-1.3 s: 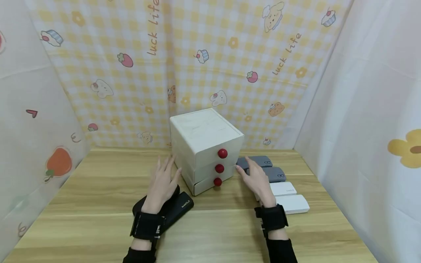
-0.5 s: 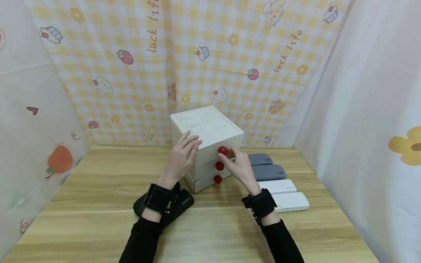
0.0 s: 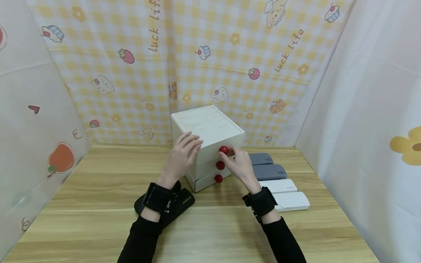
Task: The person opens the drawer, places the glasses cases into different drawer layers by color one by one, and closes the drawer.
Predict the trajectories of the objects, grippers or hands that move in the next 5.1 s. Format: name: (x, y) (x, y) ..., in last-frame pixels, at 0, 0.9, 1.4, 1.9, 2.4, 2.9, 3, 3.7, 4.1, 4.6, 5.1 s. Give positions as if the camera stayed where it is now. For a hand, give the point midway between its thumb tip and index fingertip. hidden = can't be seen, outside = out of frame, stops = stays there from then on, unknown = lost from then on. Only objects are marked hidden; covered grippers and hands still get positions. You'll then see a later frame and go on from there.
cream drawer with red knob: (220, 148) (225, 153) (227, 154) (228, 156) (229, 157) (230, 159) (231, 160) (234, 164) stops
left hand: (198, 145) (197, 146) (192, 151) (194, 154) (191, 152) (193, 154) stops
right hand: (221, 154) (228, 162) (231, 165) (235, 170) (238, 172) (241, 175) (242, 176) (247, 185) (247, 188) (272, 192) (282, 205)

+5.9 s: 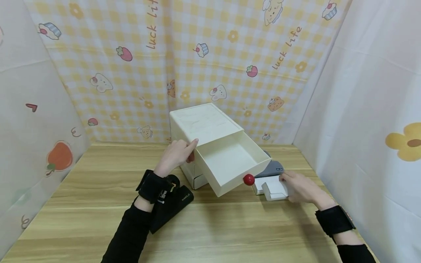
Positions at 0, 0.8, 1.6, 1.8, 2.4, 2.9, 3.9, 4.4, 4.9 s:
white glasses case: (282, 189) (282, 137) (225, 155) (222, 159) (218, 154) (216, 150) stops
right hand: (284, 190) (284, 138) (228, 153) (224, 159) (221, 150) (222, 146) (274, 168) (270, 185) (271, 186)

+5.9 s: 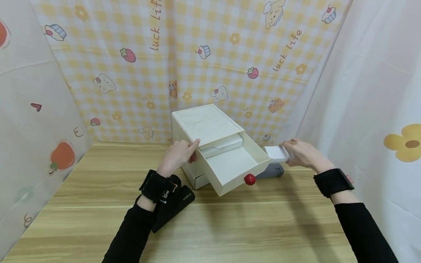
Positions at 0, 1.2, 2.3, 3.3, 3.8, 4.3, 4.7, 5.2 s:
cream drawer with red knob: (234, 163) (234, 163) (234, 163) (233, 165) (226, 153) (219, 147) stops
white glasses case: (280, 153) (237, 150) (230, 160) (229, 152) (229, 152) hidden hidden hidden
right hand: (284, 156) (239, 152) (230, 162) (248, 181) (235, 165) (225, 154) (224, 154) (221, 164)

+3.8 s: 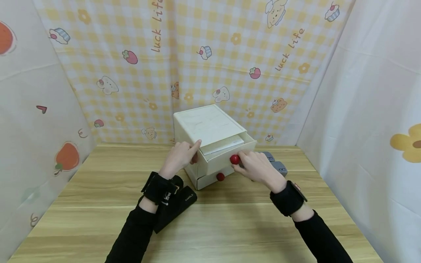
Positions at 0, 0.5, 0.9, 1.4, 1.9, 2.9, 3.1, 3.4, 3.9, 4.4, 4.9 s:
cream drawer with red knob: (228, 153) (221, 148) stops
cream drawer with red knob: (210, 173) (210, 173) (210, 173) (210, 173) (216, 164) (219, 165) (221, 166) (224, 170) (227, 175) (230, 178) (232, 181)
right hand: (236, 166) (227, 154) (226, 154) (223, 164) (222, 166) (225, 170) (227, 173) (232, 180) (240, 192) (244, 200) (246, 207)

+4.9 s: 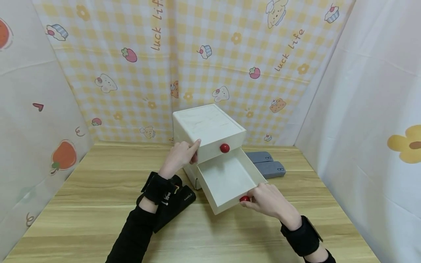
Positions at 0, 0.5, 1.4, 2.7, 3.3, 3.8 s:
gray glasses case: (268, 170) (268, 170) (268, 170) (263, 169) (262, 168) (268, 161)
right hand: (246, 206) (255, 205) (266, 178) (264, 170) (265, 171) (273, 163)

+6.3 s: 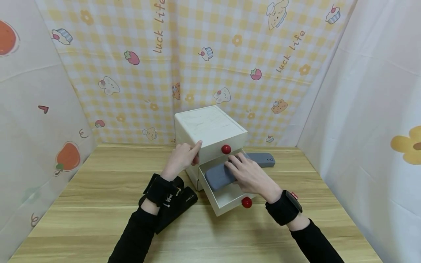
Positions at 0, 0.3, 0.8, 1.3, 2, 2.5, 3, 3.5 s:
gray glasses case: (224, 175) (224, 176) (219, 170) (218, 166) stops
right hand: (228, 174) (227, 175) (224, 172) (223, 163) (228, 163) (241, 156) (247, 152) (254, 159)

